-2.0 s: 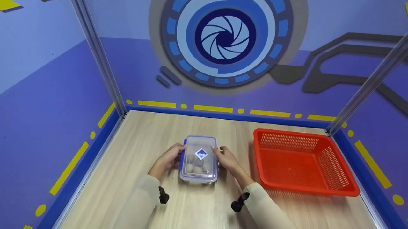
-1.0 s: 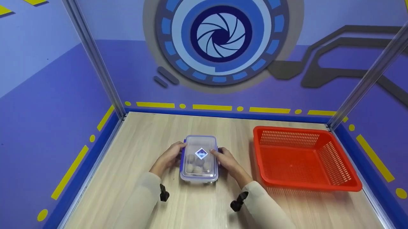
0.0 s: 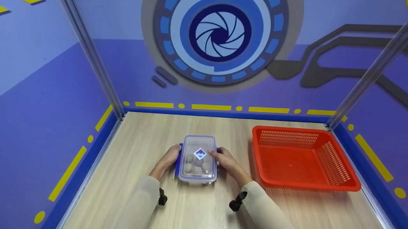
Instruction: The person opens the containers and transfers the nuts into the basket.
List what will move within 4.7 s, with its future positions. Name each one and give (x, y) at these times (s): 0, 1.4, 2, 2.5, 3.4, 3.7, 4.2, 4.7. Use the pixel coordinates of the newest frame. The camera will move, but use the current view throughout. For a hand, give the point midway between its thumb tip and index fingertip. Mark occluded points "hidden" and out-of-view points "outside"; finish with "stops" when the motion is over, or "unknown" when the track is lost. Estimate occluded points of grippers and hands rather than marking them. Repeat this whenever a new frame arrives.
clear plastic lid with blue rim: (198, 157) (198, 157) (199, 157) (199, 156) (198, 149) (195, 145) (189, 139) (180, 130)
left hand: (185, 147) (185, 148) (187, 154) (187, 154) (185, 145) (182, 142) (175, 135) (163, 125)
right hand: (214, 152) (220, 151) (216, 156) (217, 158) (217, 150) (214, 145) (209, 140) (204, 132)

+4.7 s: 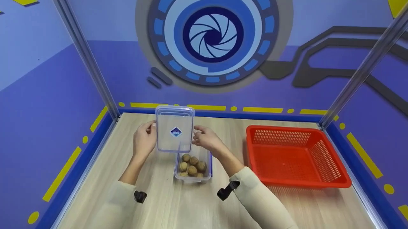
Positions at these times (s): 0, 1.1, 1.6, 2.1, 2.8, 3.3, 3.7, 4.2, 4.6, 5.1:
clear plastic lid with blue rim: (175, 130) (155, 141) (148, 146) (145, 150) (142, 158) (143, 161) stops
left hand: (157, 125) (140, 142) (133, 148) (131, 151) (129, 158) (131, 162) stops
right hand: (198, 132) (175, 143) (168, 150) (164, 155) (162, 165) (163, 170) (163, 174) (162, 174) (161, 168) (160, 165)

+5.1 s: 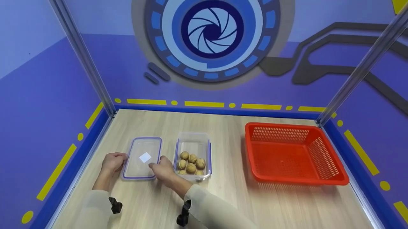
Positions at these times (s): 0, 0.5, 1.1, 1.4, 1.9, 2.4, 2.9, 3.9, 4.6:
left hand: (129, 159) (133, 149) (166, 135) (175, 137) (180, 142) (180, 146) stops
right hand: (158, 162) (157, 161) (178, 148) (191, 148) (198, 152) (193, 155) (193, 158) (194, 161) (195, 162)

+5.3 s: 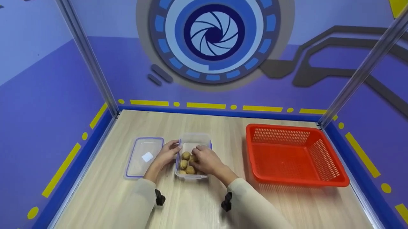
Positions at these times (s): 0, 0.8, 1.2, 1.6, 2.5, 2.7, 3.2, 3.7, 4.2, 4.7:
walnut: (193, 159) (207, 147) (228, 142) (244, 137) (270, 137) (269, 139) (268, 140) (269, 140) (265, 155) (265, 155)
right hand: (194, 161) (209, 150) (228, 146) (246, 140) (273, 139) (271, 141) (271, 142) (271, 142) (271, 140) (253, 137)

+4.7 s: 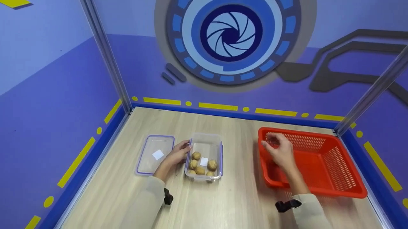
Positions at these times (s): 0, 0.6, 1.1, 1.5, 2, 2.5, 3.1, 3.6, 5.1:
right hand: (265, 141) (217, 146) (197, 149) (197, 151) (196, 154) (198, 156) (198, 157) (198, 158) (203, 156)

